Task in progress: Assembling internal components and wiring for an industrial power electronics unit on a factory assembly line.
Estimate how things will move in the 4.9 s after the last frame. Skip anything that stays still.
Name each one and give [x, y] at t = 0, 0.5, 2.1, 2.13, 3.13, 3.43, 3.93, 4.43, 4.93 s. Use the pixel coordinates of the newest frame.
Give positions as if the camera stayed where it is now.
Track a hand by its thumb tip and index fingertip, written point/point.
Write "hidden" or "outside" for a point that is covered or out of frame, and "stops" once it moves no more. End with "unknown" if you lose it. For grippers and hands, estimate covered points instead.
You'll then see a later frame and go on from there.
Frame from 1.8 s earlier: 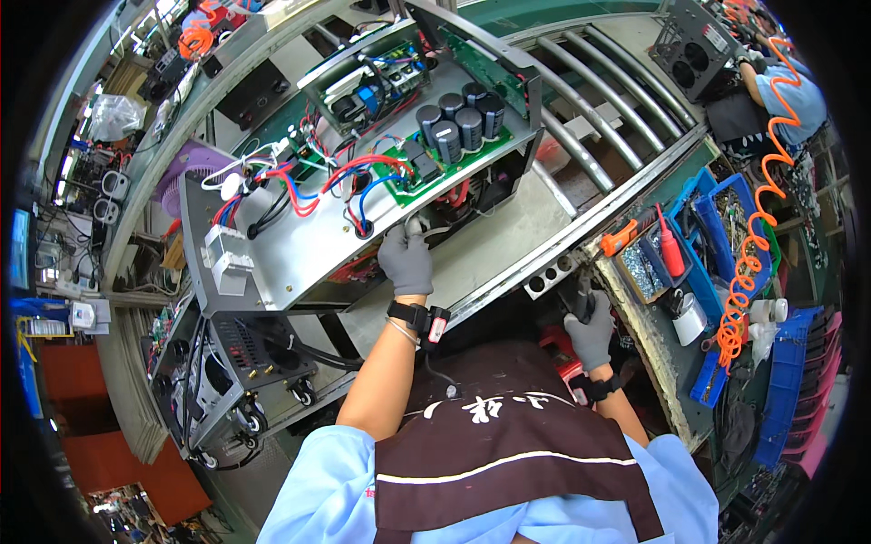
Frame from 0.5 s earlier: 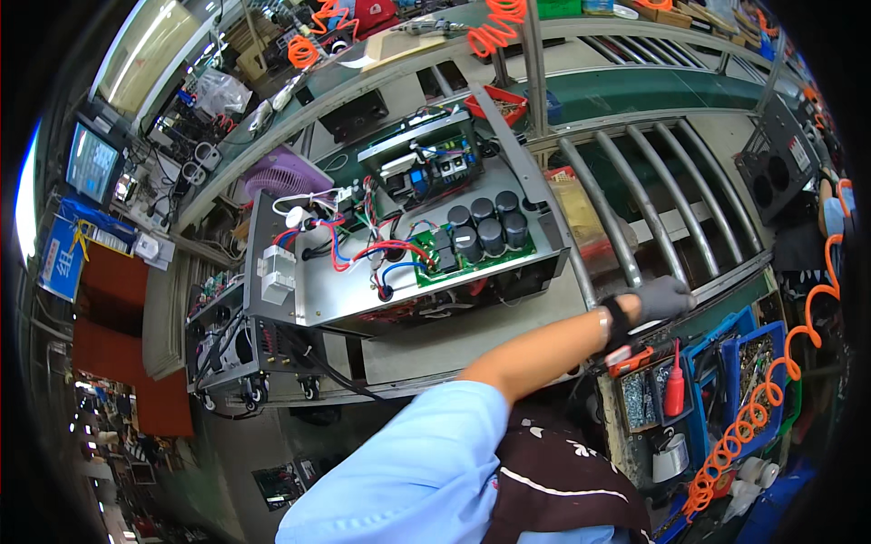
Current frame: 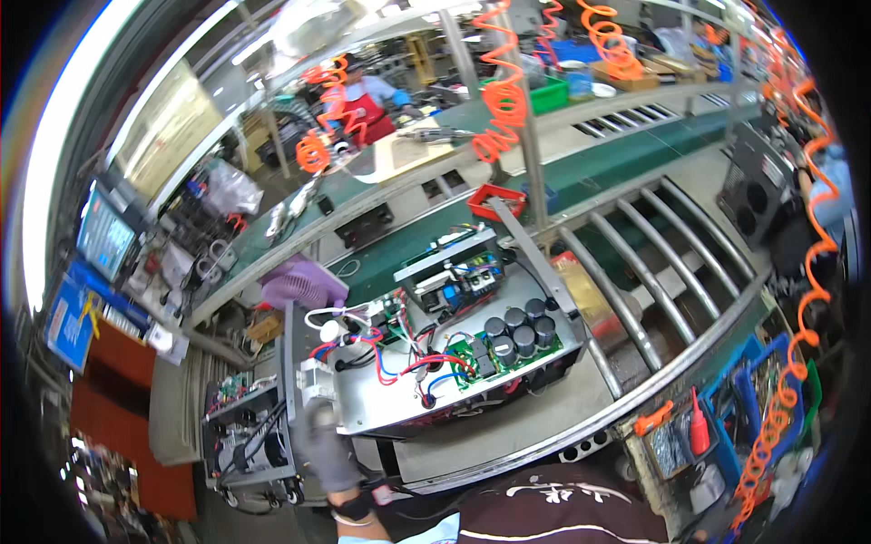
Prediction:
red squeeze glue bottle: [698, 428] [698, 428] [559, 199] [556, 196] [537, 184] [528, 189] [550, 190] [506, 179] [519, 183]
left hand: [334, 417]/[333, 406] [430, 331]/[430, 318] [344, 399]/[344, 383] [345, 399]/[344, 384] [352, 406]/[348, 401] [343, 400]/[340, 389] [312, 356]/[310, 334] [434, 262]/[430, 228] [485, 269]/[476, 208]
right hand: [725, 478]/[733, 477] [707, 443]/[718, 432] [561, 178]/[571, 179] [559, 174]/[568, 175] [537, 158]/[545, 160] [525, 172]/[536, 169] [538, 180]/[553, 175] [501, 167]/[522, 168] [508, 178]/[536, 171]

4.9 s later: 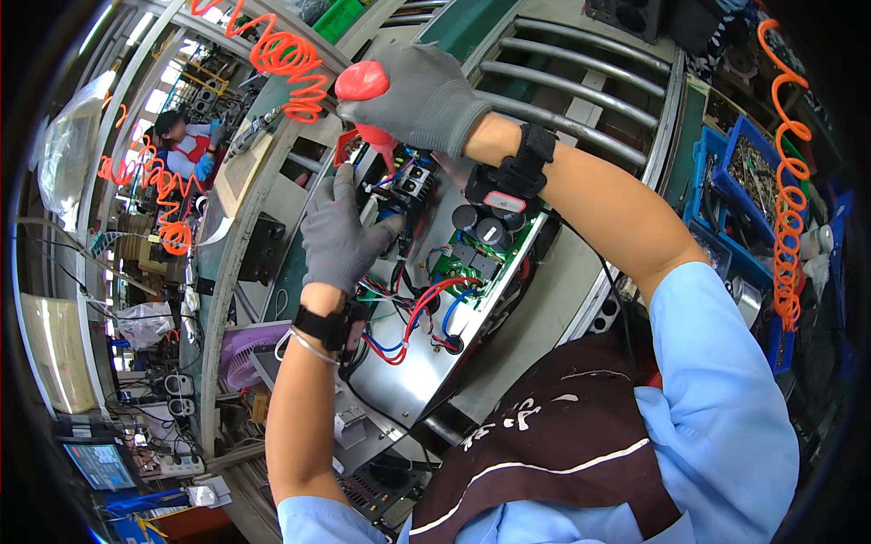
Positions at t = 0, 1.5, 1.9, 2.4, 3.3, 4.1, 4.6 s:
red squeeze glue bottle: [369, 109] [544, 227] [478, 254] [440, 253] [434, 249] [438, 263] [467, 225]
left hand: [394, 224]/[342, 166] [412, 202]/[365, 133] [370, 340]/[333, 270] [378, 453]/[336, 417] [360, 440]/[345, 422] [358, 435]/[323, 422] [373, 436]/[357, 440]
right hand: [348, 114]/[379, 84] [534, 247]/[573, 207] [477, 278]/[487, 243] [450, 257]/[443, 245] [448, 263]/[429, 250] [443, 271]/[437, 245] [468, 234]/[479, 212]

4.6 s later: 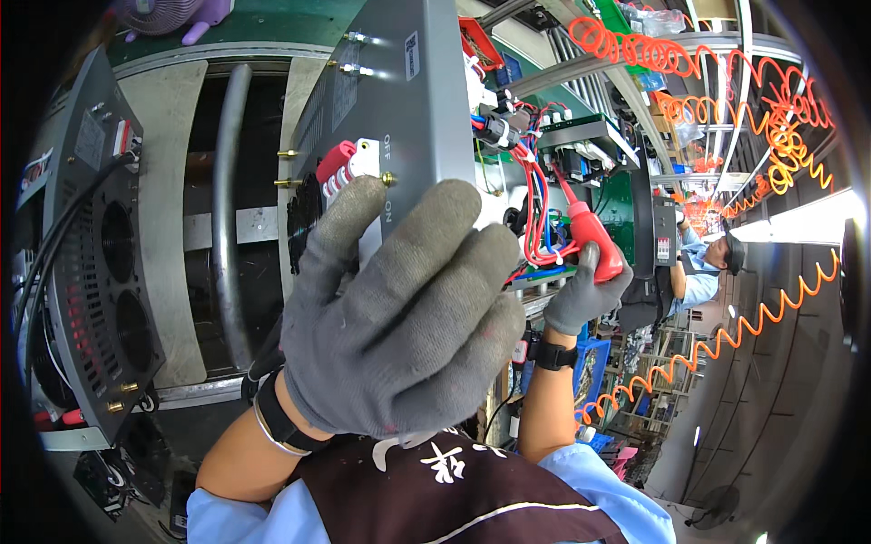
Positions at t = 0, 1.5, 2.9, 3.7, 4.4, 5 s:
red squeeze glue bottle: [592, 238] [587, 213] [624, 303] [633, 248] [624, 236] [557, 342]
left hand: [463, 324]/[476, 318] [609, 213]/[646, 159] [569, 241]/[641, 167] [471, 239]/[496, 154] [470, 246]/[498, 169] [367, 212]/[361, 113]
right hand: [593, 244]/[609, 248] [586, 217]/[596, 218] [622, 305]/[639, 298] [626, 245]/[651, 236] [626, 232]/[645, 223] [573, 351]/[566, 341]

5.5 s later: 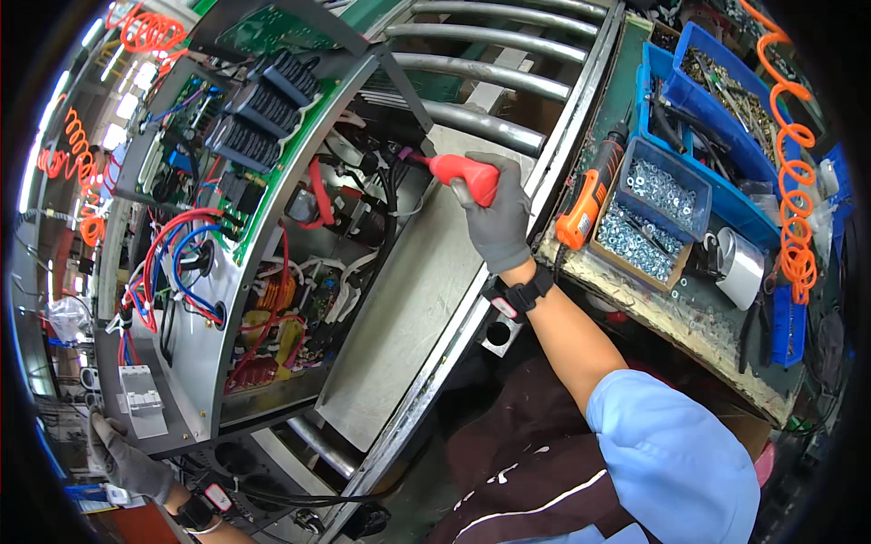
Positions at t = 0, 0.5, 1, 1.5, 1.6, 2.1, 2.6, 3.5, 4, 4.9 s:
red squeeze glue bottle: [463, 174] [449, 183] [434, 178] [431, 194] [426, 192] [419, 179] [461, 195] [468, 173] [681, 159] [670, 181]
left hand: [97, 421]/[92, 408] [98, 426]/[94, 417] [102, 427]/[99, 418] [100, 424]/[99, 413] [101, 427]/[99, 416] [100, 428]/[98, 416] [100, 423]/[100, 412] [103, 410]/[101, 402] [103, 362]/[99, 356] [263, 396]/[237, 385]
right hand: [454, 179]/[483, 156] [441, 188]/[467, 168] [429, 186]/[454, 167] [431, 195]/[446, 197] [423, 190]/[437, 196] [411, 178]/[429, 188] [459, 197]/[480, 197] [477, 168]/[487, 165] [694, 192]/[691, 151] [742, 346]/[767, 306]

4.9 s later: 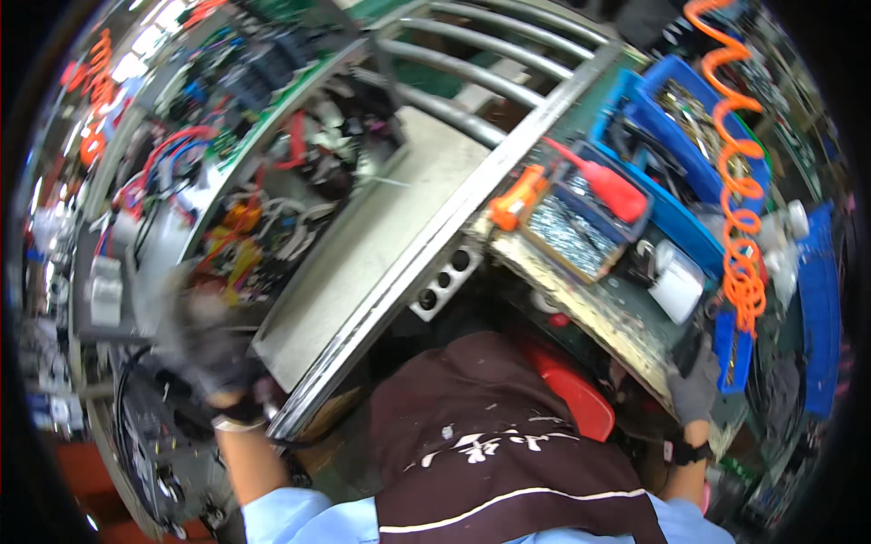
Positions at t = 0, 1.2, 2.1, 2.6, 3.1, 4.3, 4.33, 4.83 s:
black-handled wire cutters: [690, 345] [462, 197] [403, 195] [643, 326] [696, 344] [688, 360] stops
white cable tie tail: [389, 181] [352, 186] [358, 186] hidden hidden hidden hidden hidden
left hand: [202, 301]/[184, 284] [357, 198]/[368, 192] [369, 197]/[378, 189] [503, 166]/[501, 165] [388, 187]/[381, 195] [345, 192]/[351, 193] [343, 192]/[349, 193] [350, 189]/[358, 187]
right hand: [678, 370]/[711, 336] [454, 245]/[459, 172] [410, 223]/[410, 183] [631, 351]/[644, 301] [687, 360]/[713, 334] [680, 371]/[704, 344] [680, 372]/[703, 345] [675, 365]/[704, 350]

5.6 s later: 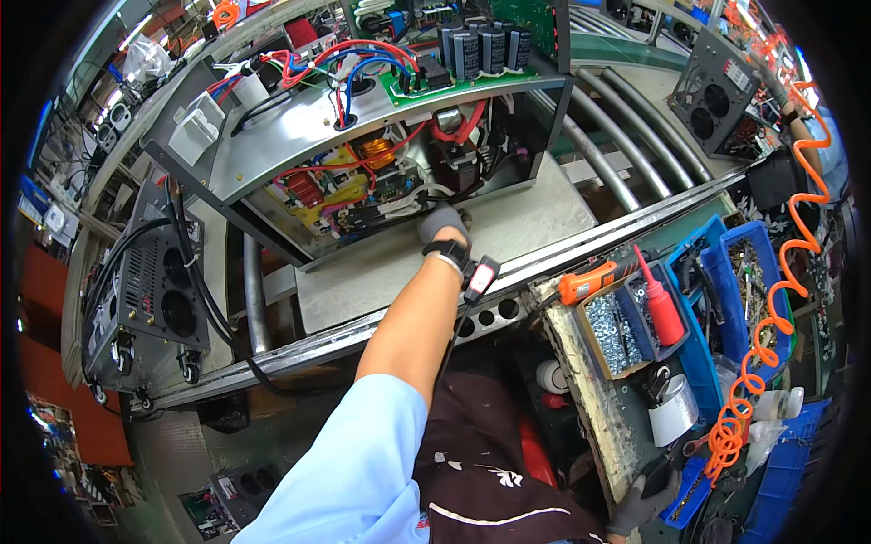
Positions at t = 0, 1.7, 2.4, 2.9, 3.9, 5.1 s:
left hand: [443, 204]/[453, 210] [148, 169]/[124, 165] [197, 105]/[189, 102] [195, 107]/[188, 108] [197, 109]/[194, 111] [189, 100]/[179, 106]
right hand: [646, 483]/[674, 472] [493, 200]/[503, 191] [492, 201]/[503, 182] [456, 200]/[467, 198] [453, 195]/[459, 191] [424, 242]/[430, 244]

